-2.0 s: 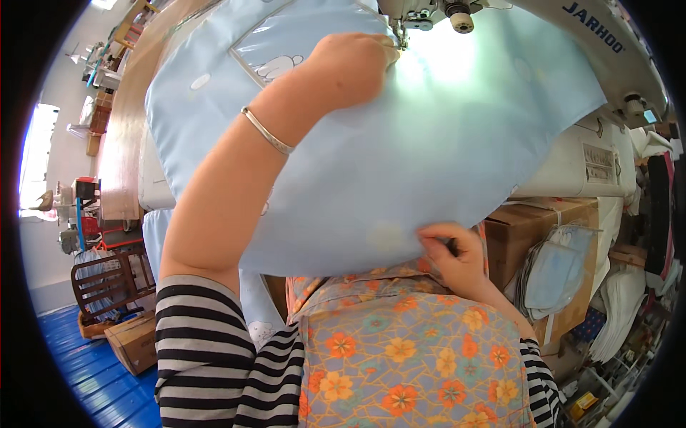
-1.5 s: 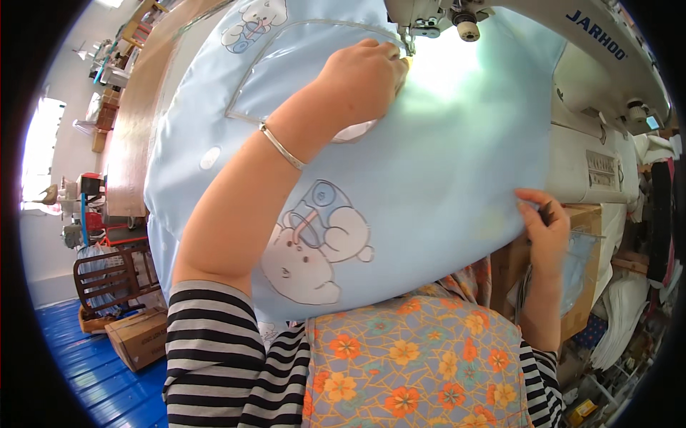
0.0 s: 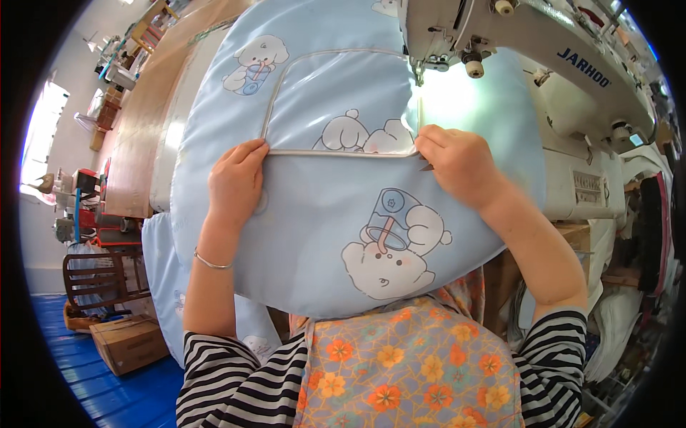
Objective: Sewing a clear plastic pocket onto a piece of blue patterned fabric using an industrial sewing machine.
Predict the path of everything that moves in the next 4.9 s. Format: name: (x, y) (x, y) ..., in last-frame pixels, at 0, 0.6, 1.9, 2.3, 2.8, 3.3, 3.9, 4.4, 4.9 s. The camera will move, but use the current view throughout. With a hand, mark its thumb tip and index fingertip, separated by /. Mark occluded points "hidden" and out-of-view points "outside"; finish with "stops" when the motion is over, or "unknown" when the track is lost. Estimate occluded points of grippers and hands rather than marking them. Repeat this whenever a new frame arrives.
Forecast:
blue patterned fabric with clear plastic pocket: (354, 150) (359, 137) (364, 103) (364, 98) (327, 98) (315, 98) (315, 98) (304, 89) (292, 70)
small metal thread snips: (427, 164) (427, 162) (433, 110) (442, 113) (459, 121) (294, 91) (519, 131) (533, 142) (519, 118)
left hand: (256, 160)/(265, 146) (261, 155)/(270, 142) (270, 103)/(281, 95) (272, 93)/(282, 85) (263, 120)/(254, 101) (269, 97)/(264, 101) (355, 251)/(373, 209) (356, 221)/(366, 188) (329, 184)/(339, 154)
right hand: (433, 154)/(427, 151) (425, 162)/(427, 153) (437, 112)/(423, 96) (444, 114)/(430, 99) (451, 125)/(444, 114) (296, 96)/(305, 88) (499, 130)/(507, 116) (517, 144)/(518, 126) (508, 117)/(508, 104)

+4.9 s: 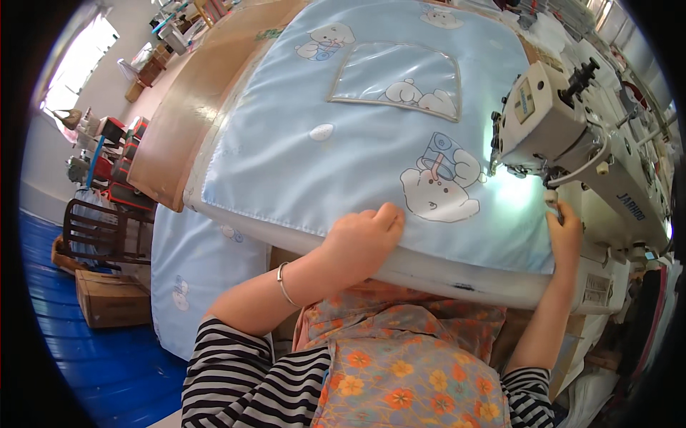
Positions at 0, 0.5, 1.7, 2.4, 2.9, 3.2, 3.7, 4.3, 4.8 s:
blue patterned fabric with clear plastic pocket: (373, 116) (380, 110) (407, 2) (407, 2) (407, 2) (407, 2) (407, 2) (407, 2) hidden
blue patterned fabric without pocket: (206, 273) (206, 273) (206, 273) (206, 273) (208, 279) (200, 275) (255, 203) (296, 247) (378, 238)
small metal thread snips: (558, 214) (564, 214) (555, 216) (540, 247) (543, 253) (531, 249) (490, 255) (468, 281) (487, 234)
left hand: (380, 242)/(398, 217) (390, 229)/(405, 207) (421, 98)/(418, 76) (269, 270)/(246, 259) (267, 264)/(257, 249) (202, 246)/(205, 243) (422, 145)/(427, 130) (447, 202)/(457, 185) (468, 180)/(480, 157)
right hand: (549, 211)/(553, 198) (555, 213)/(557, 202) (549, 212)/(549, 203) (529, 234)/(528, 229) (536, 243)/(534, 237) (525, 241)/(524, 236) (484, 252)/(486, 231) (462, 285)/(459, 259) (487, 239)/(483, 223)

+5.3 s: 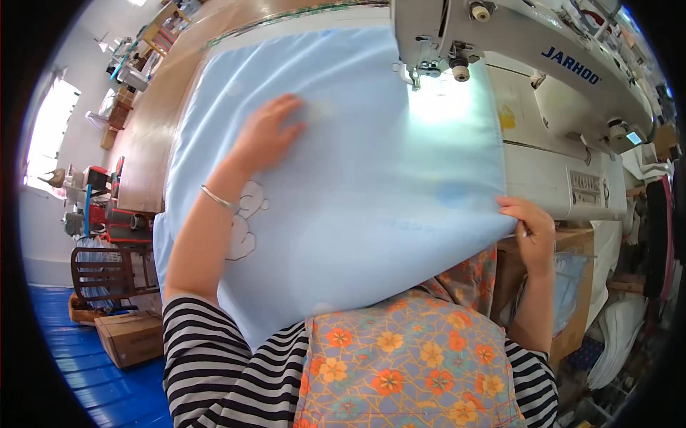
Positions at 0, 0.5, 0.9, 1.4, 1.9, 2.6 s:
blue patterned fabric without pocket: (338, 177) (336, 167) (345, 149) (374, 158) (360, 145) (364, 155)
small metal thread snips: (522, 231) (547, 218) (549, 194) (551, 188) (553, 188) (569, 224)
left hand: (295, 127)/(292, 104) (204, 131)/(195, 129) (205, 123)/(195, 121) (204, 120)/(196, 119) (366, 56)/(365, 42) (385, 100)/(378, 71)
right hand: (515, 224)/(505, 210) (539, 212)/(533, 201) (546, 194)/(538, 177) (547, 184)/(538, 173) (550, 188)/(542, 177) (557, 210)/(552, 202)

